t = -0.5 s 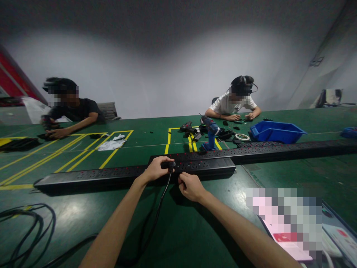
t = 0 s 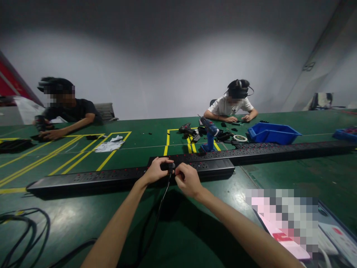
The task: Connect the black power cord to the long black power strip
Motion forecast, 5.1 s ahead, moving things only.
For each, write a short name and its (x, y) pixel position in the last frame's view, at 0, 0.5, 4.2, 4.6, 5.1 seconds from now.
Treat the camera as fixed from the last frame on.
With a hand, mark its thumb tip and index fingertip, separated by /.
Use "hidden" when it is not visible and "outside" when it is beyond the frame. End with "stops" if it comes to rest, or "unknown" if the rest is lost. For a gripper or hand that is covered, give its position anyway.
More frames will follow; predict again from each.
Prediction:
left hand: (172, 171)/(173, 163) (170, 170)/(172, 159) (173, 150)/(178, 151) (171, 152)/(174, 149) (169, 154)/(170, 150)
right hand: (180, 175)/(177, 176) (158, 151)/(161, 151) (169, 155)/(169, 155) (168, 155)/(168, 155) (166, 156)/(167, 157)

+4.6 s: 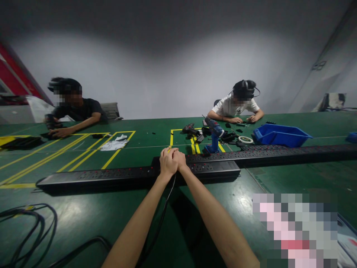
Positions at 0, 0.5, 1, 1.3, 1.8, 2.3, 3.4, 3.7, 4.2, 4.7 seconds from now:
left hand: (176, 152)/(178, 149) (173, 154)/(174, 151) (171, 155)/(172, 154) (172, 155)/(173, 154) (169, 155)/(174, 156) (173, 156)/(173, 164) (170, 156)/(174, 159) (171, 156)/(174, 164) stops
right hand: (171, 155)/(172, 155) (170, 156)/(171, 157) (169, 156)/(170, 158) (170, 157)/(169, 157) (178, 150)/(175, 149) (187, 157)/(183, 160) (191, 154)/(193, 152) (191, 154)/(192, 152) (190, 155)/(191, 154) (188, 156)/(188, 155)

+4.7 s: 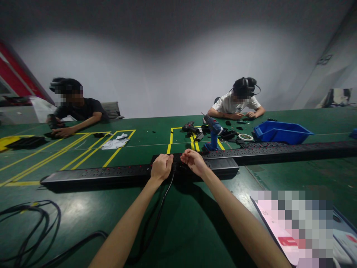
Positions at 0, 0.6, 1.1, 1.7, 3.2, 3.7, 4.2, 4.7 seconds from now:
right hand: (186, 154)/(187, 153) (176, 164)/(176, 161) (174, 165)/(175, 160) (173, 168)/(173, 161) (171, 166)/(175, 161) (173, 167)/(175, 176) (173, 165)/(172, 176) (173, 167)/(174, 178)

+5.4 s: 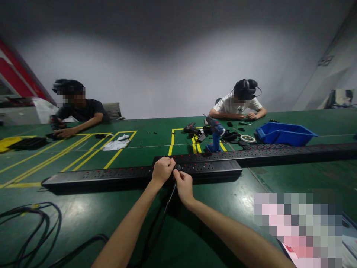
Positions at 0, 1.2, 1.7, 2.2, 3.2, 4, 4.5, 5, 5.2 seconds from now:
black power cord with plug: (169, 200) (167, 200) (168, 200) (166, 200) (166, 201) (168, 202) (178, 213) stops
left hand: (173, 159)/(171, 167) (172, 159)/(172, 167) (172, 159)/(172, 167) (172, 159)/(172, 167) (172, 159)/(172, 167) (172, 158)/(172, 167) (173, 157)/(174, 166) (170, 158)/(164, 151) (172, 163)/(162, 152)
right hand: (175, 170)/(175, 181) (174, 167)/(174, 178) (174, 168)/(174, 178) (176, 166)/(174, 176) (174, 167)/(175, 178) (175, 168)/(173, 179) (186, 184)/(191, 197) (229, 165)/(232, 161) (233, 165)/(238, 161)

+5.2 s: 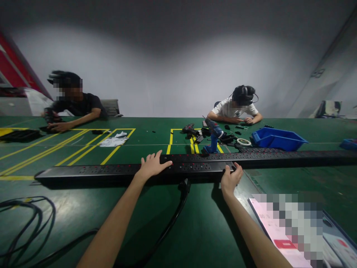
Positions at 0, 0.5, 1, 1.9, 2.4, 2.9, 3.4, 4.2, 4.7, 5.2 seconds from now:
black power cord with plug: (177, 212) (177, 212) (177, 212) (177, 212) (177, 212) (177, 212) (177, 212) (177, 212) (179, 209) (165, 199)
long black power strip: (136, 174) (137, 173) (135, 174) (129, 173) stops
left hand: (171, 161)/(161, 150) (173, 161)/(164, 152) (170, 161)/(165, 154) (164, 161)/(165, 156) (164, 161)/(165, 156) (164, 161)/(165, 157) (163, 161)/(165, 156) (183, 178)/(187, 171) (185, 188)/(193, 184) (179, 174)/(186, 168)
right hand: (229, 166)/(234, 162) (228, 167)/(231, 162) (225, 167)/(225, 164) (214, 168)/(216, 164) (210, 167)/(214, 164) (211, 166)/(213, 163) (215, 165)/(214, 163) stops

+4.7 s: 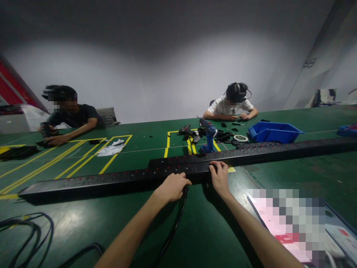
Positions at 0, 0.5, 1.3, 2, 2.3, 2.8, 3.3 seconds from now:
black power cord with plug: (180, 213) (163, 204) (155, 199) (158, 200) stops
left hand: (183, 191)/(191, 186) (175, 177)/(182, 171) (171, 171)/(175, 164) (170, 173)/(175, 164) (170, 172)/(172, 164) (171, 173)/(168, 155) (170, 173)/(166, 154)
right hand: (212, 165)/(211, 163) (212, 165)/(211, 163) (212, 165)/(211, 163) (212, 165)/(211, 163) (211, 165)/(211, 163) (201, 170)/(200, 165) (168, 163)/(166, 157)

